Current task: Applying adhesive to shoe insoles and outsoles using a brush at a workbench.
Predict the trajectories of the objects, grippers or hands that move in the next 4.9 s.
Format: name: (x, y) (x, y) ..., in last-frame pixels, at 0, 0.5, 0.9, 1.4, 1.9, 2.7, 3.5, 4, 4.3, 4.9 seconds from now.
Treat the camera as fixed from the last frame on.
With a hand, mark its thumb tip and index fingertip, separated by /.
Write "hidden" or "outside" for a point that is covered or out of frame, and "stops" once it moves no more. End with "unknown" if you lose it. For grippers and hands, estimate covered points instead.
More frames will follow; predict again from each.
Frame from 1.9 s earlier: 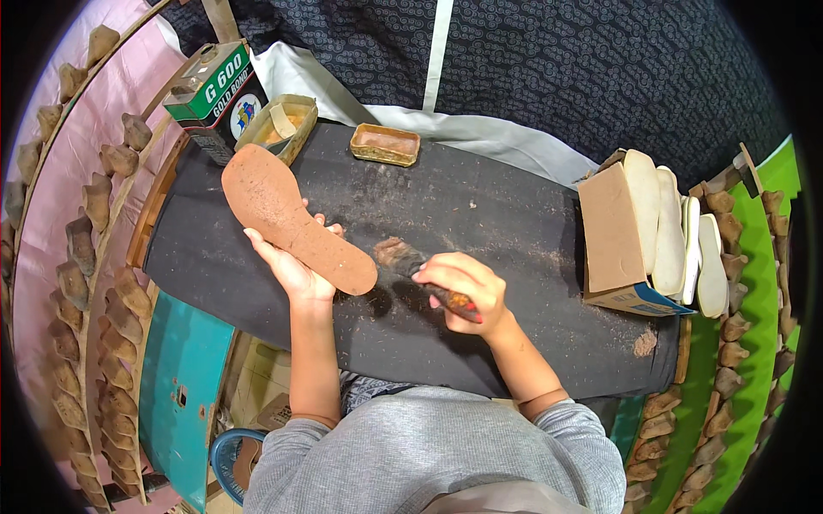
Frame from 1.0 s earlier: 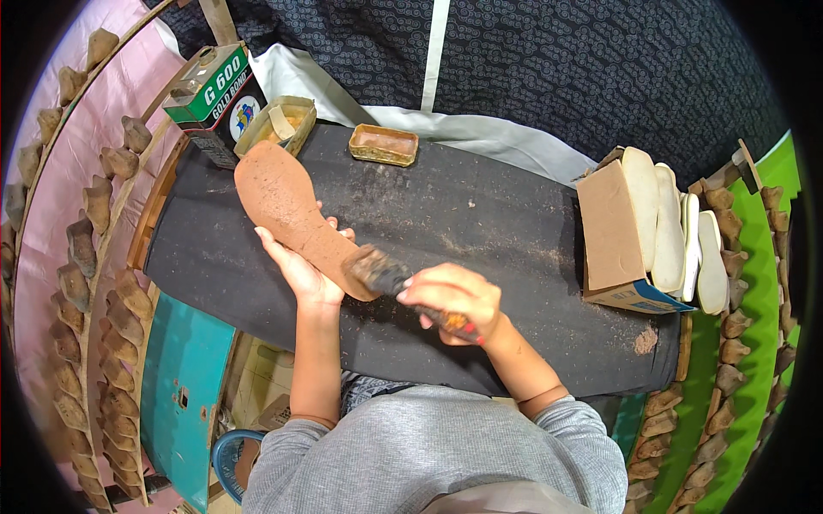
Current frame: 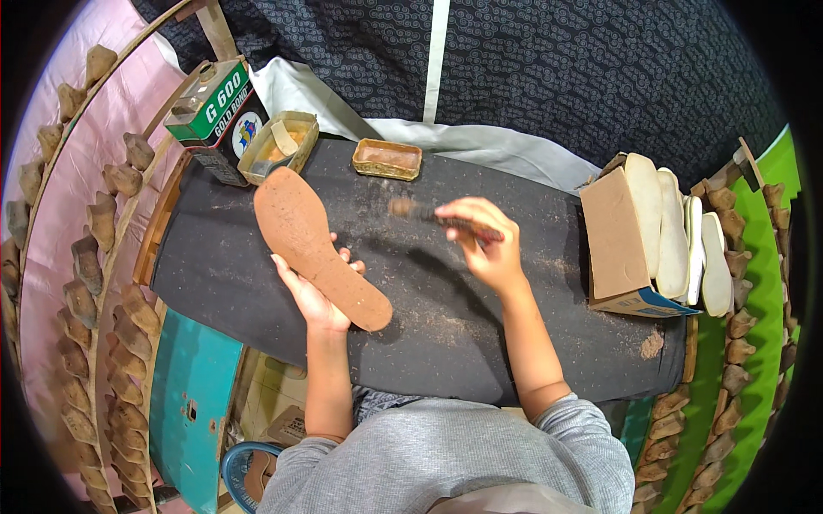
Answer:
brown shoe sole: (316, 254) (333, 263) (337, 257) (345, 253) (386, 260) (341, 360) outside outside outside (280, 483)
glue brush with red and black handle: (444, 218) (406, 164) stops
left hand: (273, 257)/(319, 231) (291, 265)/(341, 247) (295, 258)/(346, 243) (303, 252)/(354, 238) (341, 252)/(391, 254) (344, 377)/(298, 339) outside/(304, 513) outside outside (296, 506)/(273, 497)
right hand: (446, 231)/(442, 214) (418, 168)/(406, 156) (418, 177)/(408, 161) (423, 203)/(428, 171) (402, 256)/(409, 231) (351, 350)/(348, 306) (330, 508)/(301, 474) outside/(253, 510) outside/(252, 502) (289, 465)/(283, 450)

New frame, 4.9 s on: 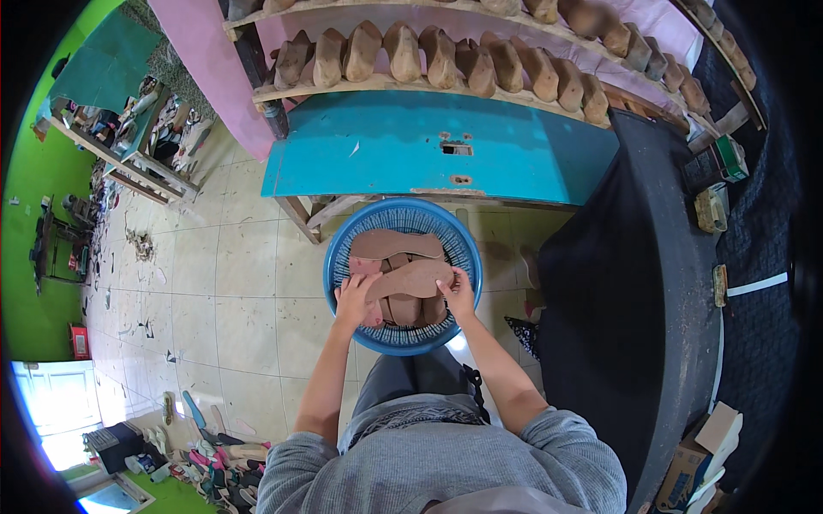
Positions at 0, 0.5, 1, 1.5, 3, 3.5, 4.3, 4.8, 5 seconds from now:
cream insole with pink printed underside: (698, 508) (698, 508) (698, 508) (698, 508) (698, 508) (699, 506) hidden (728, 442) (721, 406)
left hand: (372, 306)/(376, 274) (371, 291)/(372, 263) (369, 294)/(364, 290) (432, 311)/(429, 307) (681, 469)/(686, 464) (675, 487)/(680, 482) (675, 476)/(677, 473) (693, 438)/(714, 419) (704, 408)/(721, 391)
right hand: (436, 282)/(449, 269) (425, 286)/(441, 272) (452, 290)/(452, 292) (559, 357)/(556, 354) (679, 509)/(686, 509) outside/(688, 512) unknown

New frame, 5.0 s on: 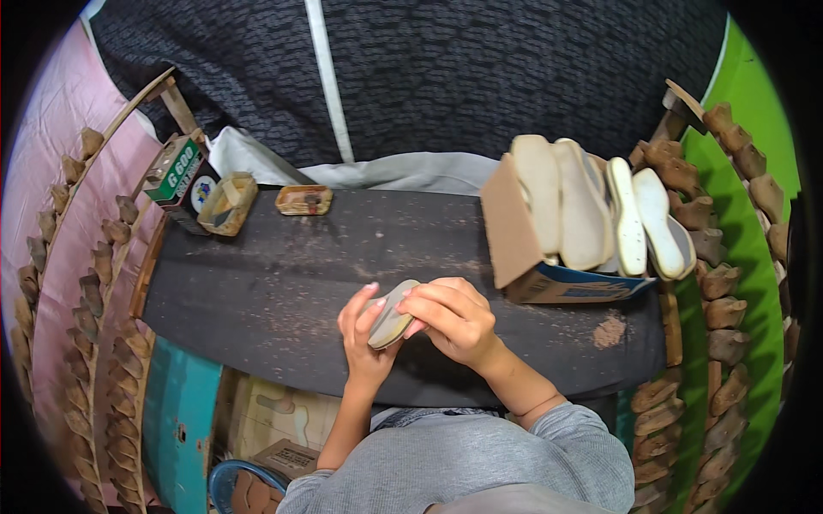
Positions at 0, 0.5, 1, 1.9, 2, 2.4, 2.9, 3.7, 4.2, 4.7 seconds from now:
glue brush with red and black handle: (312, 203) (312, 203) (312, 203) (311, 198) (302, 196) (235, 256) (229, 276) (234, 296) (237, 291) (233, 280)
cream insole with pink printed underside: (393, 314) (277, 272) (270, 286) (253, 294) (253, 295) (255, 287) (251, 291) (259, 295) (257, 291) (255, 286)
left hand: (406, 323)/(374, 301) (279, 286)/(284, 265) (242, 280)/(277, 264) (228, 288)/(266, 278) (228, 287)/(267, 277) (231, 282)/(264, 267) (229, 287)/(262, 277) (236, 286)/(274, 280) (233, 283)/(265, 269) (232, 280)/(263, 267)
right hand: (402, 323)/(403, 301) (286, 281)/(281, 246) (289, 256)/(289, 232) (313, 205)/(312, 192) (307, 206)/(305, 191) (245, 281)/(237, 261) (240, 301)/(230, 283) (245, 317)/(235, 300) (242, 317)/(234, 297) (237, 309)/(233, 291)

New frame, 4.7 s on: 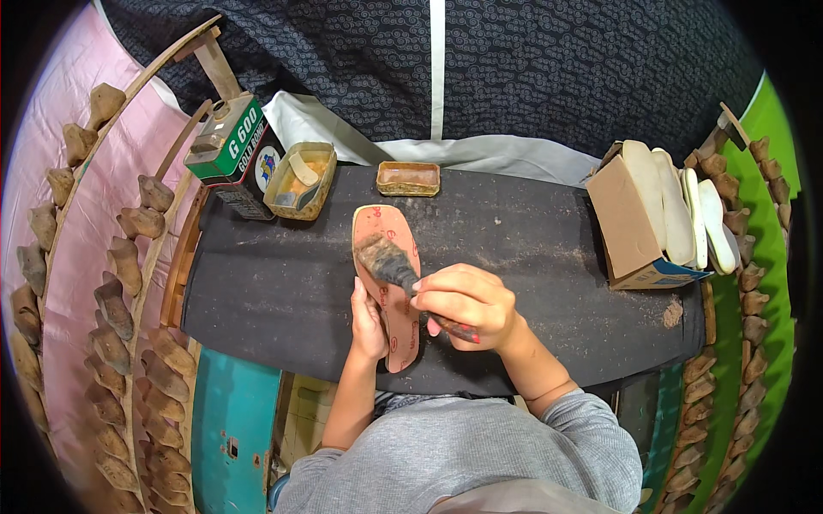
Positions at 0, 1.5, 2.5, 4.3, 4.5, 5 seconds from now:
glue brush with red and black handle: (415, 289) (413, 326) (412, 308) (392, 245) (432, 245) (418, 299)
cream insole with pink printed underside: (388, 285) (373, 282) (375, 287) (370, 289) stops
left hand: (349, 279)/(389, 261) (329, 270)/(374, 250) (329, 273)/(370, 249) (317, 283)/(375, 261) (317, 289)/(372, 265) (315, 291)/(368, 260)
right hand: (418, 326)/(419, 304) (425, 348)/(416, 329) (430, 329)/(415, 314) (412, 258)/(409, 246) (435, 265)/(435, 251) (420, 319)/(421, 301)

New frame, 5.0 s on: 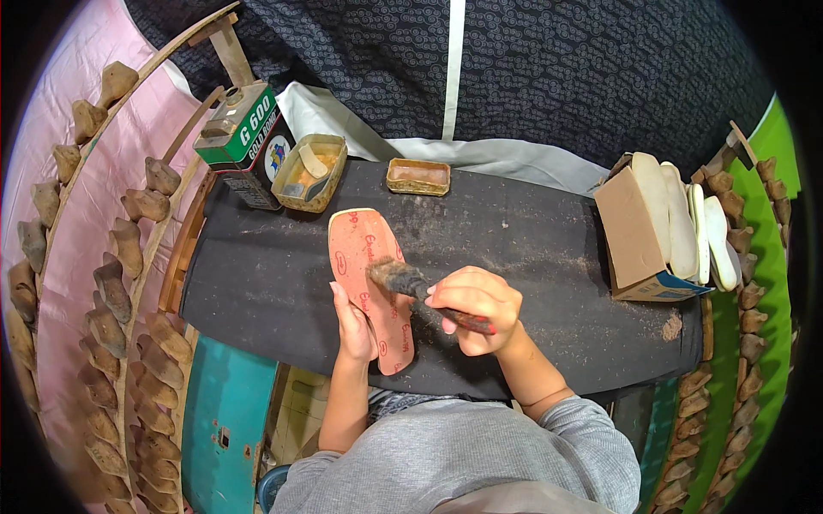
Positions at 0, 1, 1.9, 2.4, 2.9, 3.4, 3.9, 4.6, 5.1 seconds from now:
glue brush with red and black handle: (430, 297) (423, 282) (403, 314) (405, 329) (406, 333) (420, 343) (415, 333) (416, 339) (405, 344)
cream insole with pink printed underside: (373, 288) (377, 292) (359, 280) (350, 281) (338, 280) (334, 277) (335, 273) (321, 261) (320, 266)
left hand: (320, 283)/(376, 256) (326, 283)/(372, 253) (304, 275)/(355, 250) (302, 273)/(359, 253) (292, 276)/(345, 249) (287, 274)/(338, 241) (287, 275)/(339, 239) (272, 274)/(310, 229) (271, 280)/(307, 235)
right hand: (428, 318)/(431, 300) (429, 312)/(426, 296) (421, 344)/(410, 327) (419, 355)/(406, 338) (424, 354)/(409, 337) (437, 358)/(419, 346) (434, 352)/(415, 340) (433, 358)/(418, 345) (426, 360)/(410, 350)

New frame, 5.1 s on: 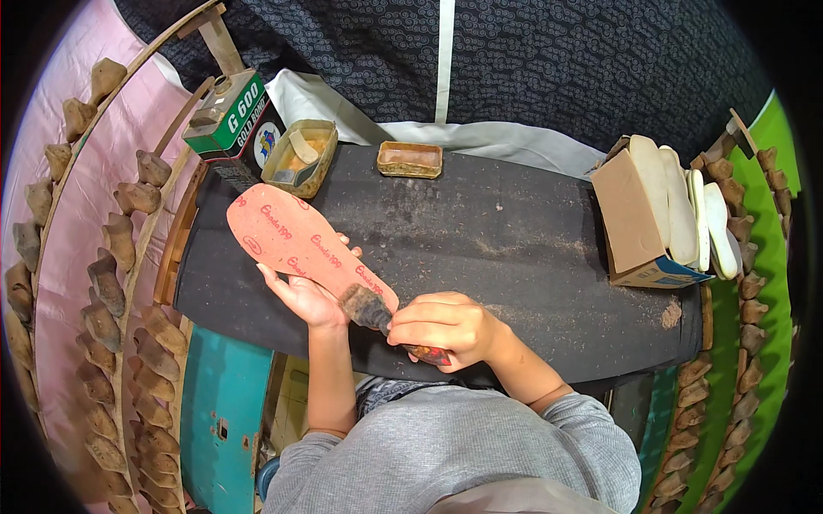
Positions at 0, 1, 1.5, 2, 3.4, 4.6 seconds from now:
glue brush with red and black handle: (393, 328) (435, 299) (417, 306) (408, 321) (407, 319) (415, 313)
cream insole with pink printed underside: (309, 251) (325, 249) (327, 237) (315, 226) (306, 232) (326, 232)
left hand: (260, 265)/(295, 220) (276, 253)/(312, 210) (299, 244)/(335, 205) (280, 242)/(320, 197) (270, 242)/(319, 201) (292, 235)/(343, 203)
right hand: (415, 345)/(398, 334) (441, 324)/(435, 311) (425, 332)/(419, 311) (419, 344)/(409, 330) (420, 342)/(407, 327) (427, 332)/(413, 318)

